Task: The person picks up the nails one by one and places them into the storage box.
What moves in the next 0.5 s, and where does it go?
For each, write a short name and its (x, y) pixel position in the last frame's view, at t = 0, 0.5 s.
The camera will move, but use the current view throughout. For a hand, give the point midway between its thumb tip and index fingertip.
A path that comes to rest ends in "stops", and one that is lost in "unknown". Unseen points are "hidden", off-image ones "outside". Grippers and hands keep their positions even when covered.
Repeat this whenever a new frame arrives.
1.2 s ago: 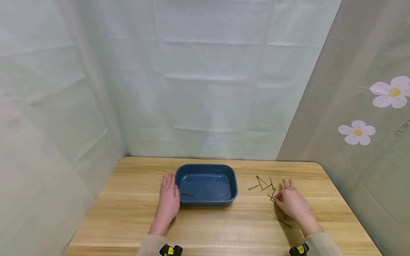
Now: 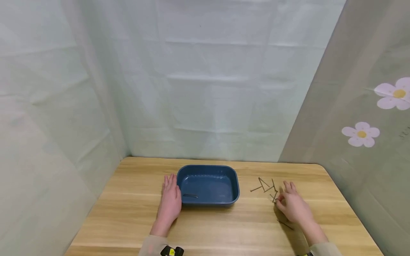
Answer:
thin dark metal nail: (274, 197) (264, 198)
right hand: (272, 204) (263, 204)

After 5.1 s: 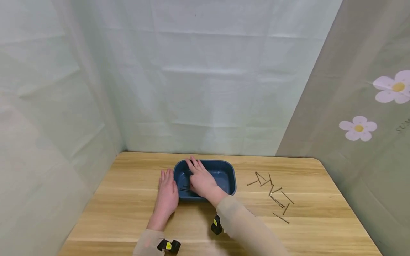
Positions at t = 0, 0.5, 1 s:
right hand: (187, 186) (185, 186) (197, 176)

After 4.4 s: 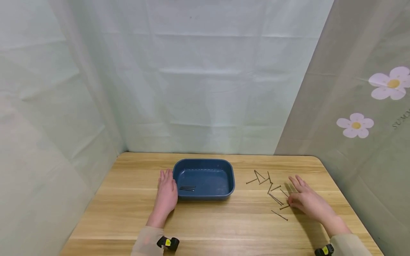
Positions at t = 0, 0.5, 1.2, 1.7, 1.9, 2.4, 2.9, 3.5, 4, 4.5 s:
thin dark metal nail: (285, 208) (284, 207) (285, 206) (286, 201) (286, 197) (280, 197) (270, 195) (260, 191) (252, 190) (243, 188)
right hand: (285, 206) (285, 208) (287, 210) (289, 209) (288, 206) (281, 202) (271, 200) (261, 198) (253, 197) (244, 193)

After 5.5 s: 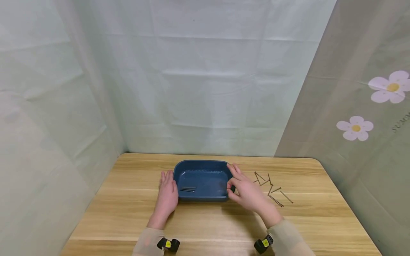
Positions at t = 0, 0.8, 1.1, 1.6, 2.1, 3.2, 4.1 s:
thin dark metal nail: (222, 186) (210, 184) (204, 185) (195, 185) (190, 186) stops
right hand: (223, 191) (209, 189) (204, 190) (195, 189) (190, 186) (186, 183) (188, 178)

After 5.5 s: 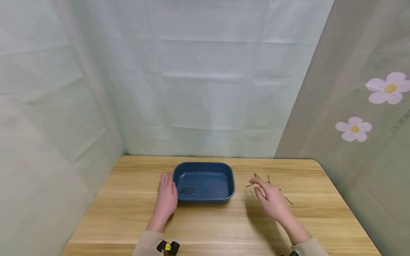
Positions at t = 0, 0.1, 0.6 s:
right hand: (245, 186) (254, 190) (271, 197)

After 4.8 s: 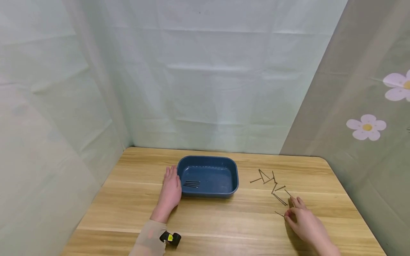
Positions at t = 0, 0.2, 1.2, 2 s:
thin dark metal nail: (281, 215) (281, 215) (280, 215) (246, 197)
right hand: (279, 219) (279, 219) (281, 218) (244, 200)

